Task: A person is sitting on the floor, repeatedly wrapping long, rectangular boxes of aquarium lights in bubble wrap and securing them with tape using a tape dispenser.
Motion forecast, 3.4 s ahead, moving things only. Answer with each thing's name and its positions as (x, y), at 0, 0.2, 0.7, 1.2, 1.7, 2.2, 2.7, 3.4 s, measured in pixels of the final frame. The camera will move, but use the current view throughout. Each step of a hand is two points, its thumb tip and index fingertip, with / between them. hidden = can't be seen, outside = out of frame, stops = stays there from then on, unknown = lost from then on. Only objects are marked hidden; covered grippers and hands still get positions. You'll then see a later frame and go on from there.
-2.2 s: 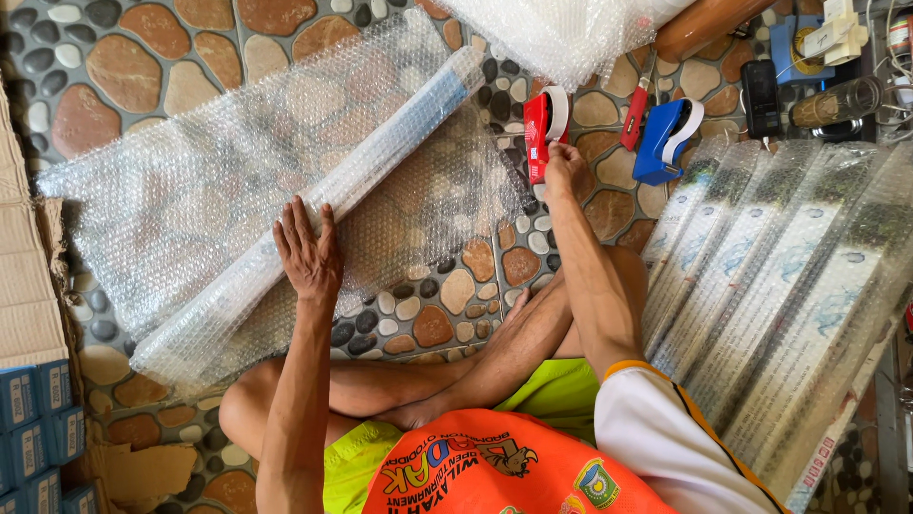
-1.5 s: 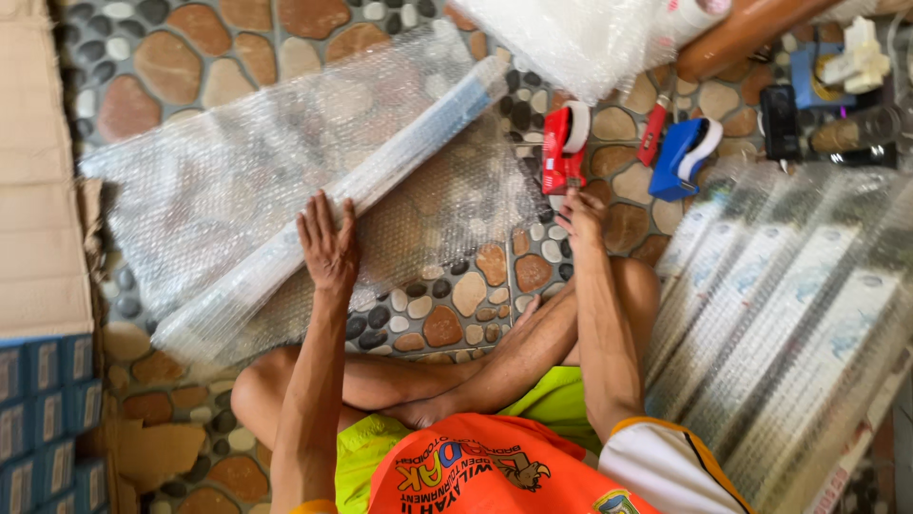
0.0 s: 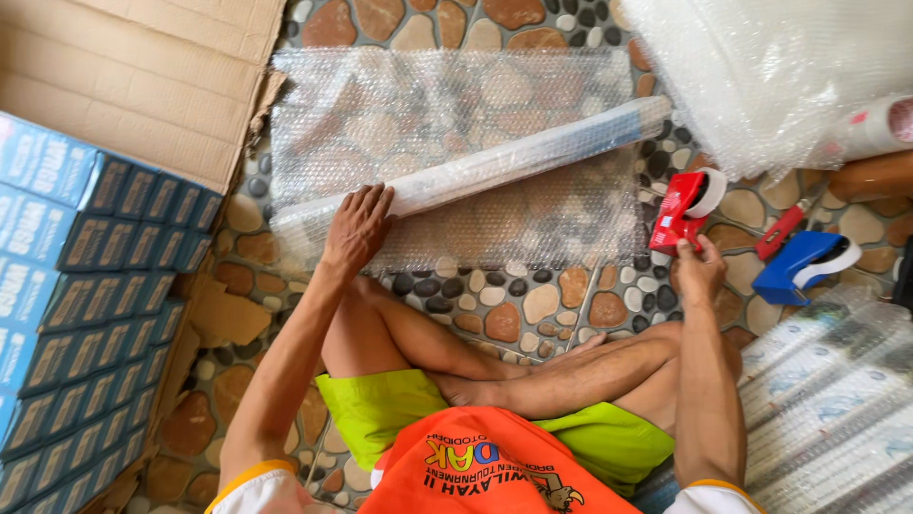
bubble-wrapped aquarium light box: (478, 171) (479, 172) (482, 187) (463, 178) (458, 167) (458, 139) (467, 135) (458, 134)
left hand: (400, 224)/(398, 193) (367, 221)/(369, 198) (388, 245)/(383, 223) (369, 210)/(371, 207) (362, 205)/(366, 201) (337, 176)/(348, 169) (221, 149)/(231, 157) (383, 171)/(388, 162)
right hand: (679, 231)/(701, 227) (688, 234)/(693, 234) (703, 238)/(702, 238) (686, 242)/(687, 252) (513, 214)/(545, 168) (454, 145)/(478, 94) (450, 153)/(477, 93) (400, 131)/(409, 142)

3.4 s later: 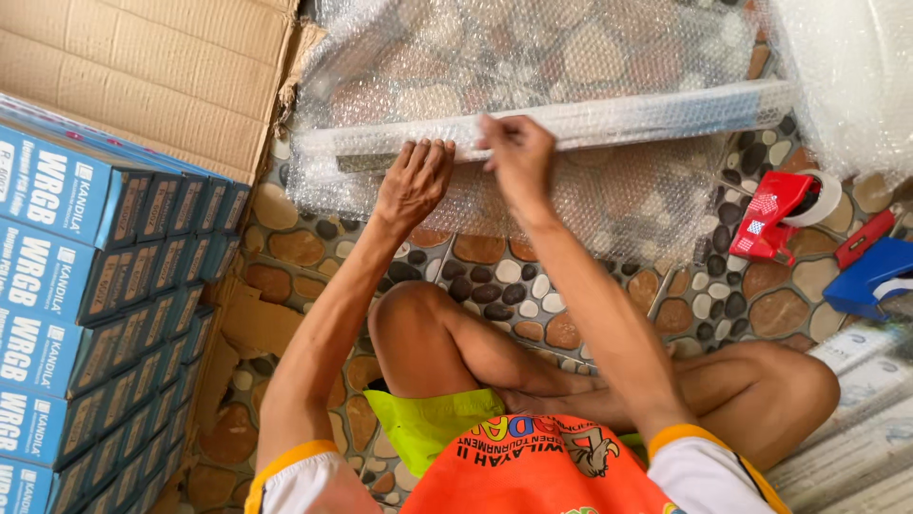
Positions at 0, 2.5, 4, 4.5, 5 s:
long aquarium light box: hidden outside (571, 168) (569, 180) (555, 188)
bubble wrap sheet: (521, 100) (563, 164) (600, 169) stops
left hand: (447, 166)/(453, 154) (415, 166)/(346, 142) (372, 138)/(313, 152) (399, 179)/(351, 181) (355, 195)/(316, 193)

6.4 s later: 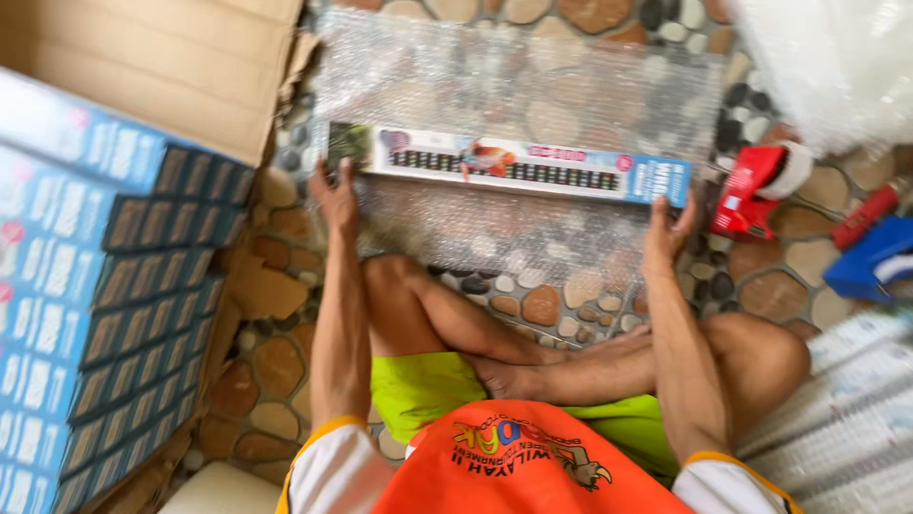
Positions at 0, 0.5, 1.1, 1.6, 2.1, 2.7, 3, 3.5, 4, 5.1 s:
long aquarium light box: (509, 163) (510, 160) (505, 161) (505, 161) (504, 160) (499, 158) (514, 140) (505, 146) (507, 130) (486, 158)
bubble wrap sheet: (514, 146) (514, 146) (504, 153) (498, 139) (506, 118) (511, 122) (511, 117) (501, 129) (508, 111) (484, 159)
red tape dispenser: (758, 190) (758, 190) (758, 190) (758, 190) (758, 190) (758, 190) (758, 190) (758, 190) (758, 190) (776, 187)
left hand: (347, 152)/(320, 149) (357, 153)/(331, 146) (329, 217)/(322, 227) (299, 162)/(292, 145) (414, 154)/(378, 120) (495, 194)/(487, 125) (507, 160)/(480, 121) (548, 176)/(559, 127) (572, 142)/(559, 123) (536, 176)/(554, 154)
right hand: (662, 192)/(697, 181) (671, 189)/(708, 182) (562, 278)/(566, 273) (599, 267)/(592, 256) (608, 145)/(617, 118) (633, 215)/(658, 149) (636, 186)/(648, 146) (634, 157)/(638, 137) (605, 117)/(618, 108) (771, 227)/(769, 226)

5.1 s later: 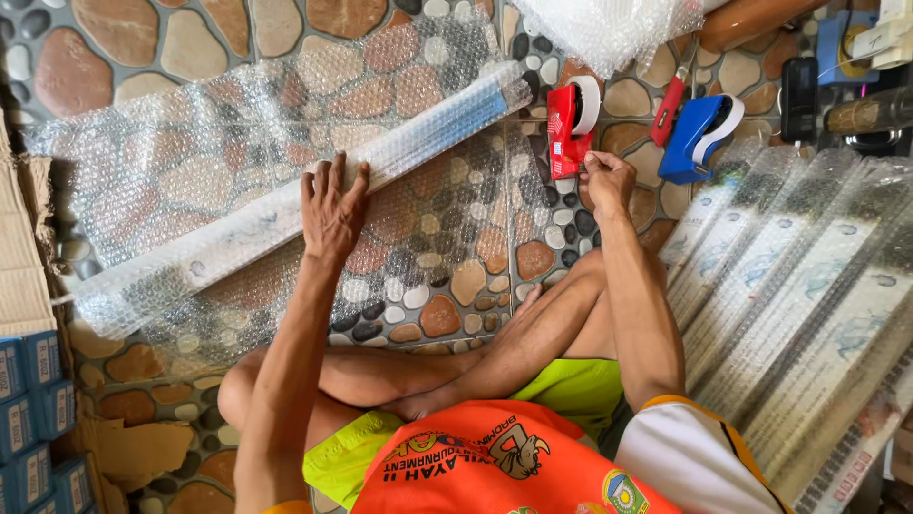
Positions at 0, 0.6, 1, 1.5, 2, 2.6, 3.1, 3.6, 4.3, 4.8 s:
long aquarium light box: (307, 204) (299, 202) (298, 203) (293, 197) (296, 201) (283, 204) (306, 188) (330, 178) (321, 176) (314, 180)
bubble wrap sheet: (307, 204) (297, 203) (297, 203) (294, 199) (295, 204) (279, 206) (299, 193) (319, 188) (307, 188) (300, 190)
red tape dispenser: (571, 126) (560, 127) (560, 127) (578, 136) (556, 151) stops
left hand: (362, 203)/(365, 176) (360, 206)/(362, 161) (360, 201)/(363, 161) (382, 188)/(366, 155) (379, 188)/(361, 155) (358, 188)/(353, 169) (303, 224)/(292, 181) (160, 300)/(152, 271) (180, 286)/(157, 272) (176, 291)/(157, 280)
right hand: (588, 157)/(588, 156) (515, 128)/(522, 138) (471, 96)/(501, 116) (583, 158)/(588, 153) (581, 179)/(587, 184) (354, 140)/(376, 155) (577, 157)/(594, 147) (590, 183)/(579, 190) (570, 239)/(601, 217) (201, 249)/(249, 238)

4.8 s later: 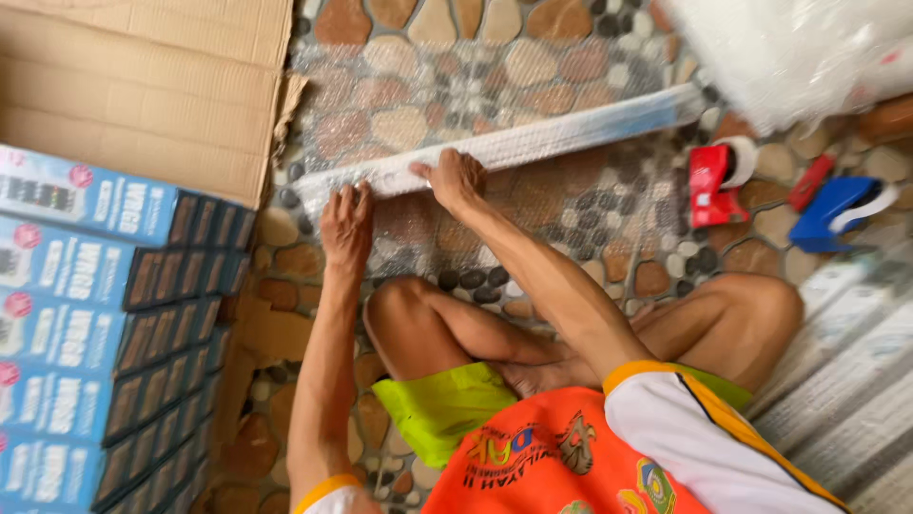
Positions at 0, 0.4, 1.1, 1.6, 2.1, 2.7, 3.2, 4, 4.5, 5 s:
long aquarium light box: hidden hidden hidden (38, 169) (20, 158) (281, 189) (498, 171) (490, 150) (490, 150) (479, 146)
bubble wrap sheet: (485, 154) (485, 154) (441, 154) (498, 137) (498, 137) (498, 137) (498, 137) (498, 137) (494, 135) (489, 97)
left hand: (372, 200)/(366, 187) (383, 206)/(372, 178) (454, 264)/(447, 234) (446, 225)/(417, 193) (166, 182)/(168, 168) (506, 233)/(481, 199) (299, 175)/(291, 166) (312, 194)/(281, 192) (309, 188)/(302, 197) (335, 120)/(286, 115)
right hand: (409, 172)/(439, 177) (561, 175)/(553, 121) outside unknown

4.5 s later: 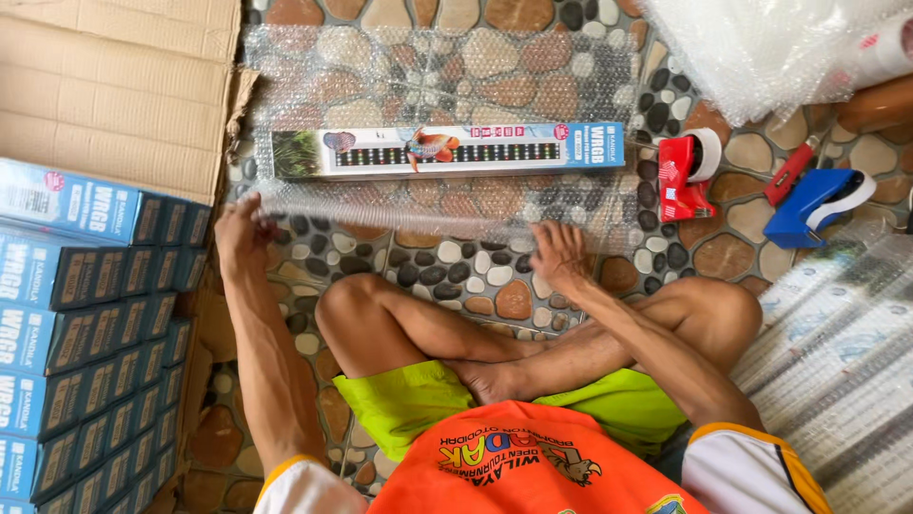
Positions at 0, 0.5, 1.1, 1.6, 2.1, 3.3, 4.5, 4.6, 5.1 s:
long aquarium light box: (448, 150) (434, 145) (433, 164) (447, 205) (435, 168) (438, 205) (438, 199) (441, 196) (449, 187)
bubble wrap sheet: (439, 136) (433, 96) (436, 108) (446, 164) (430, 150) (453, 206) (443, 198) (447, 195) (457, 189)
left hand: (257, 194)/(252, 203) (277, 124)/(227, 121) (418, 205)/(399, 144) (421, 215)/(391, 188) (494, 175)/(463, 135) (502, 218)/(486, 191) (482, 198)/(487, 177) (484, 200)/(490, 175) (511, 184)/(501, 167)
right hand: (532, 256)/(527, 227) (556, 118)/(558, 106) (562, 191)/(571, 133) (564, 202)/(571, 182) (542, 133)/(546, 109) (681, 205)/(708, 192) (607, 142)/(630, 159) (628, 175)/(644, 171) (684, 196)/(690, 195)

